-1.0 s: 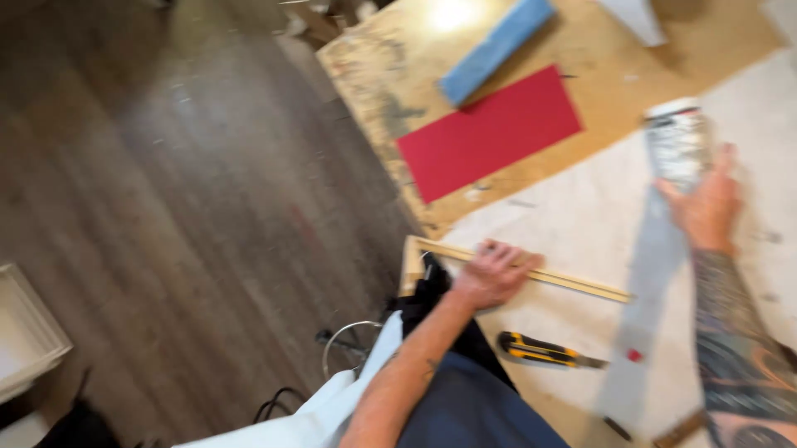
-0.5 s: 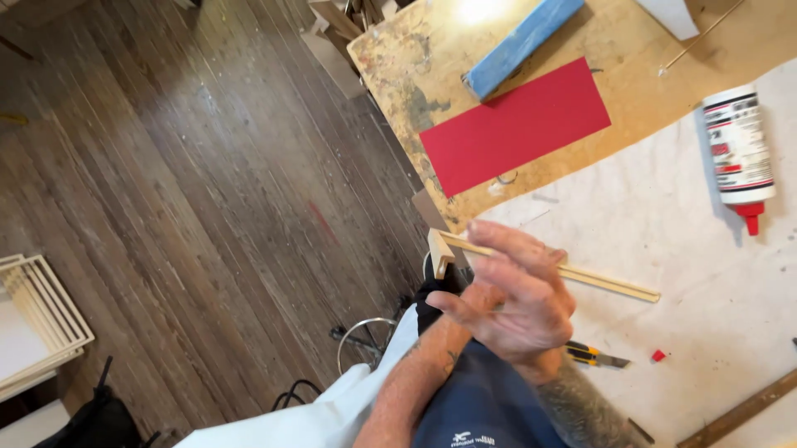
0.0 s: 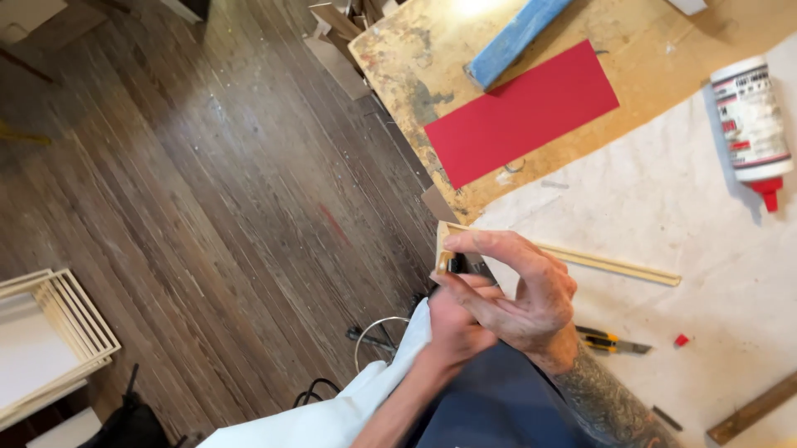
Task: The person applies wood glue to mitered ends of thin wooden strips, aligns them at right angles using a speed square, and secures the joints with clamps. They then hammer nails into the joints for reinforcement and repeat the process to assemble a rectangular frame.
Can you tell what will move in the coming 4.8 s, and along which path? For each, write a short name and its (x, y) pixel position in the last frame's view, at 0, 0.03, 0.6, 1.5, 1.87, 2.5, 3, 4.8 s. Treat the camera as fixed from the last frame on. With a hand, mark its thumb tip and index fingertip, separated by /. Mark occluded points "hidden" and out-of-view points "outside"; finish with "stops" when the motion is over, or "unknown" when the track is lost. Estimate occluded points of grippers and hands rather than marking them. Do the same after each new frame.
left hand: (492, 265)/(496, 256) (482, 280)/(476, 274) (450, 261)/(441, 229) (450, 256)/(441, 222) (448, 254)/(443, 221) (451, 250)/(445, 217) (452, 250)/(445, 219) (579, 292)/(607, 286)
right hand: (437, 272)/(466, 236) (438, 270)/(461, 238) (435, 290)/(446, 252) (478, 376)/(444, 272) (487, 360)/(449, 250) (487, 345)/(458, 234) (498, 351)/(466, 239) (616, 276)/(641, 245)

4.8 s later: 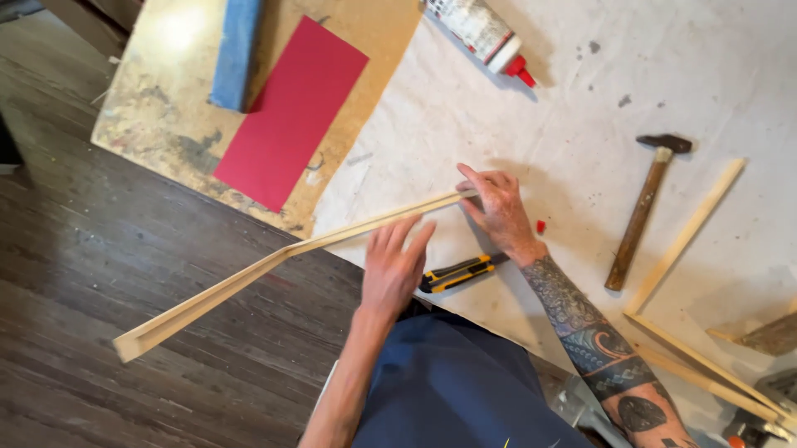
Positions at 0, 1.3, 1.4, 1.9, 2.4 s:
L-shaped frame half of thin wooden strips: (330, 238) (354, 231) stops
left hand: (415, 245)/(430, 227) (424, 218)/(439, 207) stops
right hand: (463, 201)/(458, 166) (528, 203)/(530, 176) (526, 205)/(528, 176) (526, 206)/(523, 179) (525, 211)/(518, 180)

